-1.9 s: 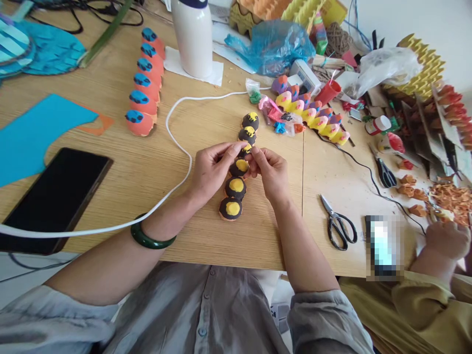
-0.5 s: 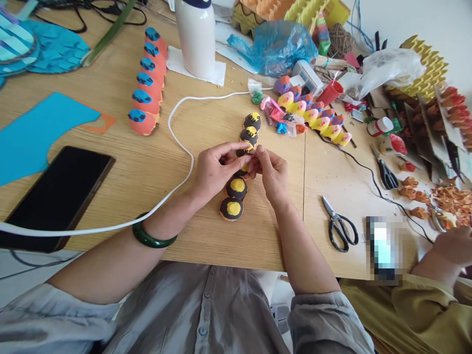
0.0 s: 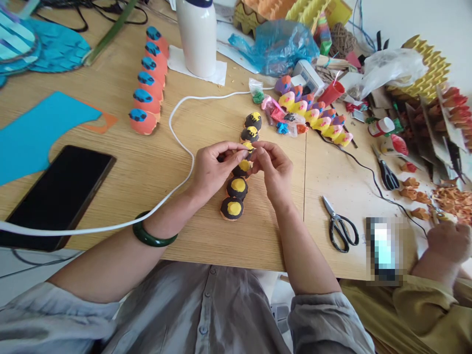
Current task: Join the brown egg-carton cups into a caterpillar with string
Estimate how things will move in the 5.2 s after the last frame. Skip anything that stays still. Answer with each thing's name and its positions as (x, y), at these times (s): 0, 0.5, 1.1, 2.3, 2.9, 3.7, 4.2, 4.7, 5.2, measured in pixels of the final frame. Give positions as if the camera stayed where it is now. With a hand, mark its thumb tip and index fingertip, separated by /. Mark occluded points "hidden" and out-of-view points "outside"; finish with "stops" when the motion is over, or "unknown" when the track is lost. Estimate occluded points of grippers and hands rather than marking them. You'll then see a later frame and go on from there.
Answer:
right hand: (258, 143)/(251, 148) (248, 150)/(247, 147) (251, 148)/(247, 147) (260, 153)/(251, 149) (263, 156)/(251, 150) (252, 155)/(247, 149) stops

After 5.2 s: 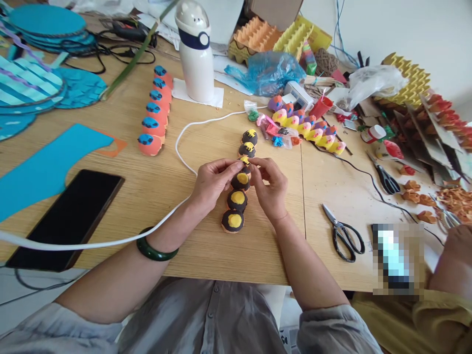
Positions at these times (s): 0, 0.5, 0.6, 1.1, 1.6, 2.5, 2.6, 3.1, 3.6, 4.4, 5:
right hand: (250, 166)/(246, 164) (249, 163)/(249, 168) (247, 163)/(248, 168) (247, 163)/(245, 165) (246, 163)/(247, 168) (243, 168)/(243, 162) (241, 170)/(241, 165) (254, 158)/(252, 169) (249, 161)/(246, 176) (253, 159)/(251, 168) (253, 157)/(247, 173)

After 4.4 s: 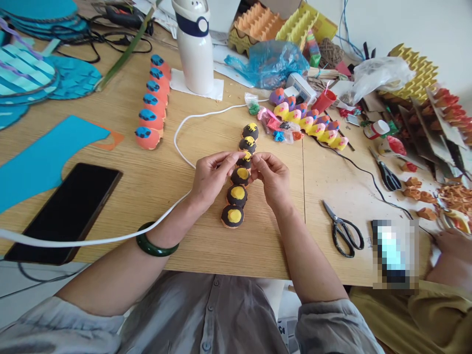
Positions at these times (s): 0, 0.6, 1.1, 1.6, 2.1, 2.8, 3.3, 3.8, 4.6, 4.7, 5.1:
left hand: (242, 153)/(247, 156) (246, 161)/(247, 161) (247, 161)/(248, 160) (243, 152)/(249, 160) (241, 152)/(247, 161) (247, 159)/(248, 159) (246, 167)/(254, 163) (244, 164)/(249, 163) (242, 160)/(248, 155) (245, 162)/(250, 154) (245, 164)/(250, 160)
right hand: (254, 153)/(252, 163) (254, 151)/(248, 168) (250, 154)/(247, 170) (252, 152)/(247, 167) (257, 149)/(253, 165) (254, 150)/(245, 170) (259, 147)/(248, 172) (251, 150)/(245, 170) (255, 152)/(250, 161) (253, 153)/(249, 162) (248, 159)/(248, 169)

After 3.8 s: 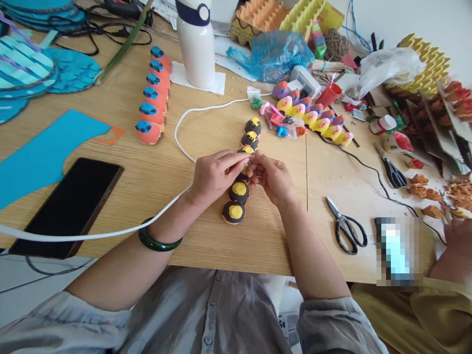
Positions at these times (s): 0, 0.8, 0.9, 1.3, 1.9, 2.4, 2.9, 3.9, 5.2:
left hand: (246, 159)/(251, 158) (245, 155)/(251, 150) (248, 157)/(252, 149) (248, 159)/(253, 155) (248, 156)/(252, 153) (251, 154)/(250, 156) (250, 152)/(250, 155) (249, 149)/(246, 160) (249, 154)/(245, 165)
right hand: (254, 144)/(247, 166) (258, 147)/(253, 157) (256, 148)/(252, 157) (251, 154)/(251, 165) stops

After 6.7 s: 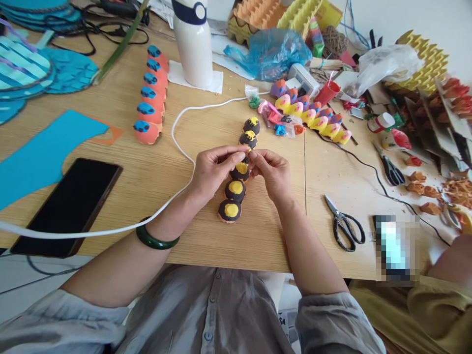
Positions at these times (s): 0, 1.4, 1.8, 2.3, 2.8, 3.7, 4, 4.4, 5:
thin dark brown strand: (249, 152) (249, 153) (247, 154) (261, 149) (261, 150) (265, 153) (262, 165) (263, 168) (254, 176)
left hand: (247, 153)/(248, 150) (246, 152)/(244, 155) (246, 150)/(244, 162) (237, 144)/(241, 154) (233, 144)/(238, 149) (250, 167)/(248, 162) (248, 177)/(247, 171) (239, 174)/(243, 171) (255, 183)/(255, 175)
right hand: (250, 148)/(246, 158) (252, 147)/(246, 155) (245, 158)/(241, 155) (261, 144)/(258, 161) (262, 148)/(260, 159) (267, 146)/(265, 156) (262, 161)/(262, 166) (264, 169)/(262, 169) (258, 171)/(254, 187)

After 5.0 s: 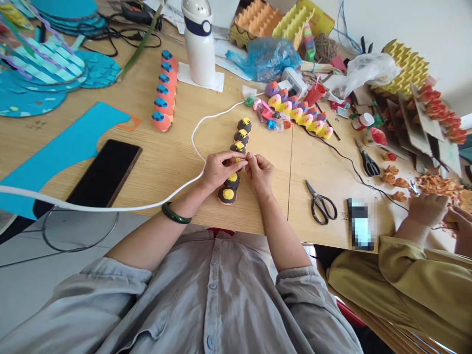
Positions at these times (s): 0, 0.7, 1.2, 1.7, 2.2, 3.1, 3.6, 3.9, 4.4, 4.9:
left hand: (247, 162)/(248, 157) (242, 155)/(244, 152) (243, 157)/(246, 152) (244, 158)/(246, 152) (242, 154)/(243, 153) (245, 155)/(248, 152) (245, 155)/(245, 153) (243, 154)/(244, 153) (228, 142)/(232, 144) (225, 141)/(229, 143)

